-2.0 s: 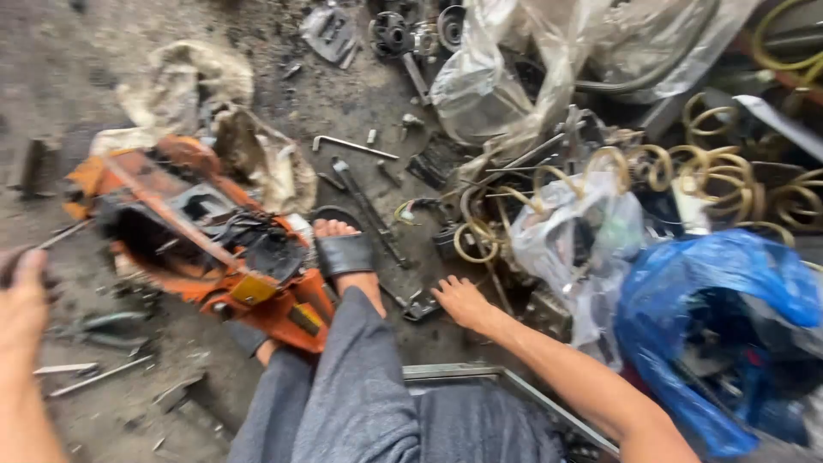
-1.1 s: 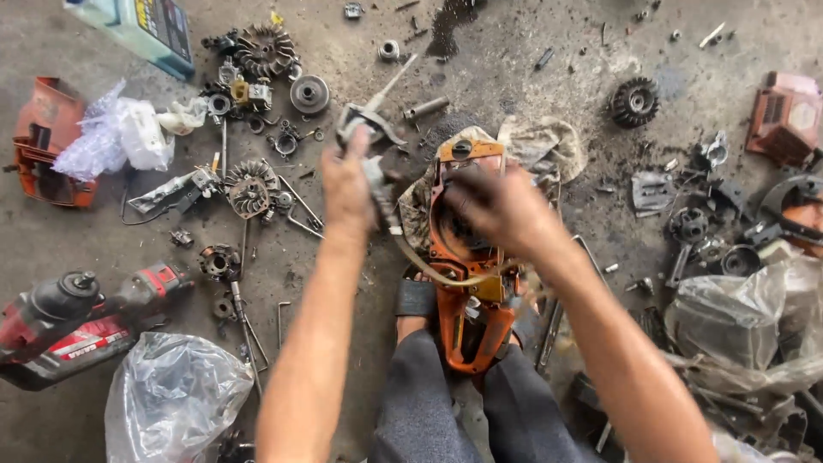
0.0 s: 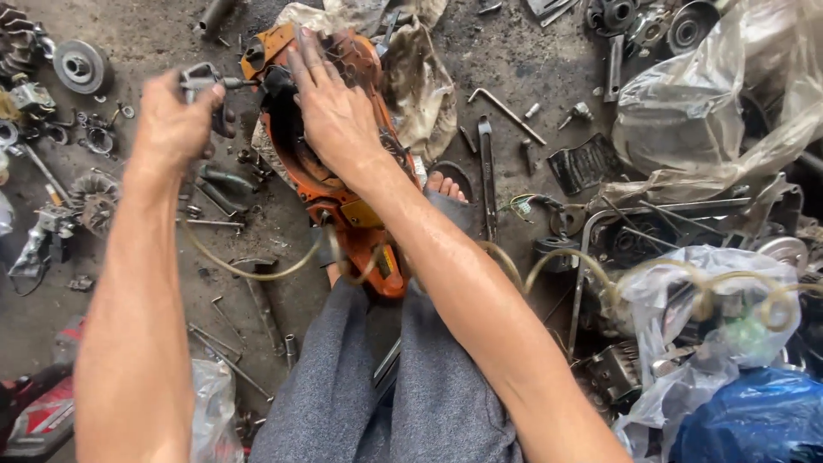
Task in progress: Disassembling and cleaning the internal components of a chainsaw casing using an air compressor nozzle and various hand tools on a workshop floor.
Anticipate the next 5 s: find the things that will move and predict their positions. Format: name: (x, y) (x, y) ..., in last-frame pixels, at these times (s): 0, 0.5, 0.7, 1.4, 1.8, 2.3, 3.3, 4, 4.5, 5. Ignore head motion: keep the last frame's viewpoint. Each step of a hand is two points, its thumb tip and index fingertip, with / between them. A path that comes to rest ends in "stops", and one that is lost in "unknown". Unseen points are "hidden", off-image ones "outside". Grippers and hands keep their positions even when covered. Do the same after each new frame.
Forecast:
metal air blow gun with coiled hose: (202, 85) (206, 88) (199, 94) (193, 147) (236, 154) (221, 145) (237, 128) (253, 119) (237, 113) (253, 179)
left hand: (220, 91)/(218, 81) (224, 101)/(216, 76) (216, 96)/(212, 88) (210, 155)/(212, 143) (256, 159)/(245, 141) (252, 152)/(220, 136) (264, 136)/(253, 116) (286, 136)/(276, 110) (262, 127)/(254, 100) (264, 189)/(256, 162)
right hand: (329, 101)/(292, 44) (294, 93)/(291, 53) (295, 88)/(289, 47) (289, 86)/(281, 49) (303, 83)/(286, 49) (311, 93)/(281, 49) (320, 70)/(290, 53) (311, 80)/(285, 58) (304, 77)/(285, 60) (300, 72)/(284, 59)

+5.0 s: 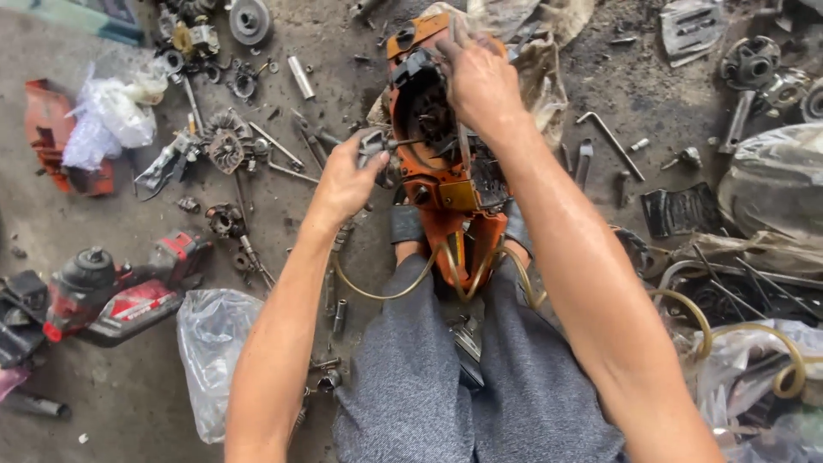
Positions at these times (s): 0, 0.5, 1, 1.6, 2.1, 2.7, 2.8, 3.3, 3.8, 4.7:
metal air blow gun with coiled hose: (373, 145) (376, 143) (358, 140) (354, 213) stops
thin silver hex key: hidden hidden hidden hidden (270, 282) (298, 206) (342, 192) (338, 148) (340, 106) (356, 104)
left hand: (387, 152)/(383, 129) (395, 154)/(391, 134) (369, 146)/(369, 137) (292, 261)/(285, 263) (275, 291)/(273, 289) (309, 206)/(316, 213) (328, 181)/(330, 182) (315, 175)/(324, 160) (336, 123)/(326, 99) (334, 110)/(337, 95)
right hand: (446, 60)/(433, 47) (474, 71)/(435, 42) (445, 69)/(429, 45) (491, 61)/(476, 37) (378, 167)/(375, 157) (327, 212)/(323, 189) (355, 206)/(355, 200) (359, 155)/(359, 188) (350, 107)/(347, 99) (379, 112)/(372, 112)

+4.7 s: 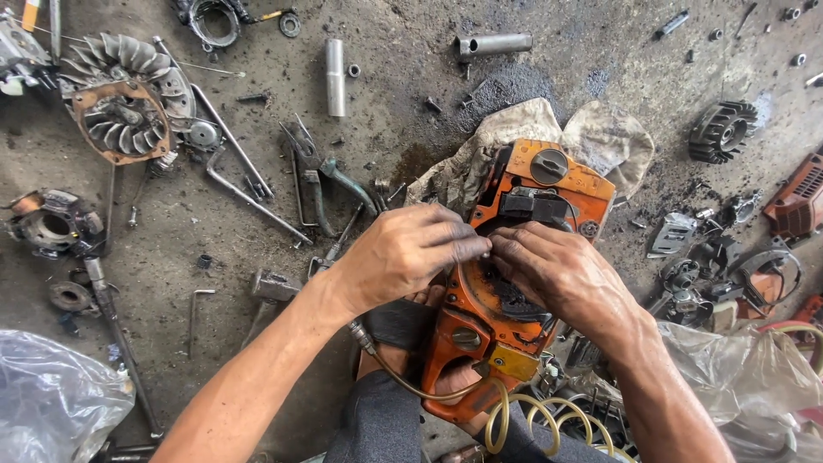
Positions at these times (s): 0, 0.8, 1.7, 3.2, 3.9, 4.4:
orange chainsaw casing: (521, 277) (518, 277) (503, 283) (529, 255) (510, 279) (500, 282)
thin silver hex key: (489, 244) (480, 234) (467, 253) hidden (464, 252) (462, 251)
small worn hammer: (270, 296) (270, 296) (275, 298) (444, 297) (213, 287) (213, 287)
green-handled pliers: (319, 171) (319, 171) (319, 171) (319, 171) (319, 171) (312, 209)
left hand: (462, 243)/(493, 242) (463, 250)/(477, 232) (292, 317)/(251, 296) (436, 351)/(409, 290) (338, 237)/(286, 204) (286, 229)/(323, 181)

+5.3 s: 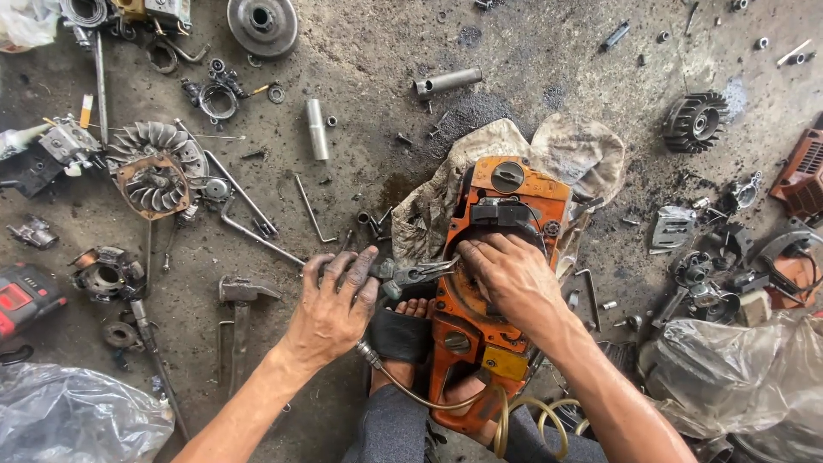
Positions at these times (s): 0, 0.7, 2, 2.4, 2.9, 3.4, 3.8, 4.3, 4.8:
orange chainsaw casing: (495, 289) (496, 293) (501, 305) (503, 304) (498, 301) (505, 297) (524, 282) (500, 267) (477, 251)
thin silver hex key: (444, 265) (438, 258) (463, 262) (468, 264) (474, 267) (466, 265) (463, 258) (458, 260) (443, 269)
green-handled pliers: (392, 273) (394, 284) (303, 328) stops
left hand: (369, 290)/(371, 283) (415, 303)/(393, 272) (446, 295)/(458, 271) (442, 309)/(428, 275) (479, 269)/(474, 259) (491, 254)/(474, 232) (457, 259)/(437, 243) (488, 273)/(457, 242) (482, 265)/(455, 250)
right hand: (480, 269)/(465, 253) (480, 262)/(467, 248) (480, 267)/(478, 259) (486, 273)/(482, 266) (482, 269)/(478, 254) (481, 271)/(475, 256) (483, 268)/(489, 264) (460, 261)/(468, 260) (433, 247)/(445, 258)

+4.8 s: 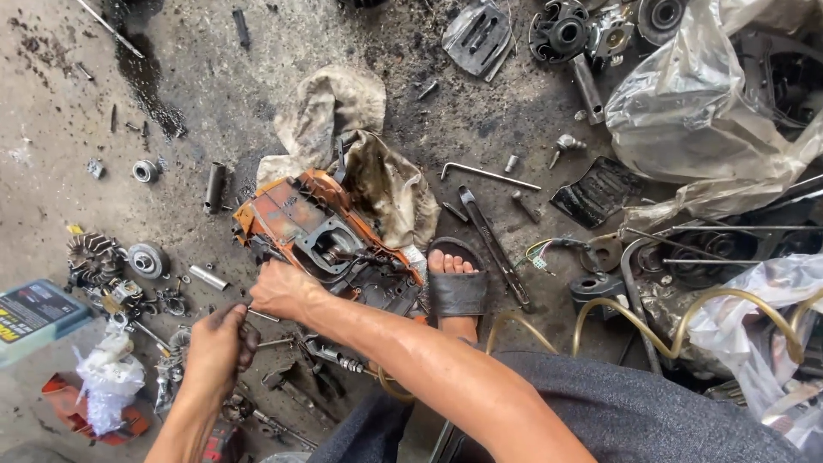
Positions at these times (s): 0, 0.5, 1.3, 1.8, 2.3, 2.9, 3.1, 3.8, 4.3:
orange chainsaw casing: (332, 255) (325, 260) (244, 305) (219, 326) (217, 325) (216, 326) (218, 319) (243, 312) (138, 291)
left hand: (239, 311)/(243, 306) (228, 331)/(245, 319) (265, 334)/(267, 302) (206, 313)/(226, 295) (240, 337)/(235, 316) (211, 330)/(215, 298) (222, 332)/(232, 299) (244, 344)/(230, 320) (235, 315)/(255, 326)
right hand: (276, 294)/(288, 294) (285, 292)/(295, 296) (294, 294)/(290, 285) (280, 290)/(277, 283) (275, 284)/(267, 282) (275, 296)/(272, 284) (285, 299)/(279, 286) (303, 287)/(298, 280) (239, 328)/(260, 347)

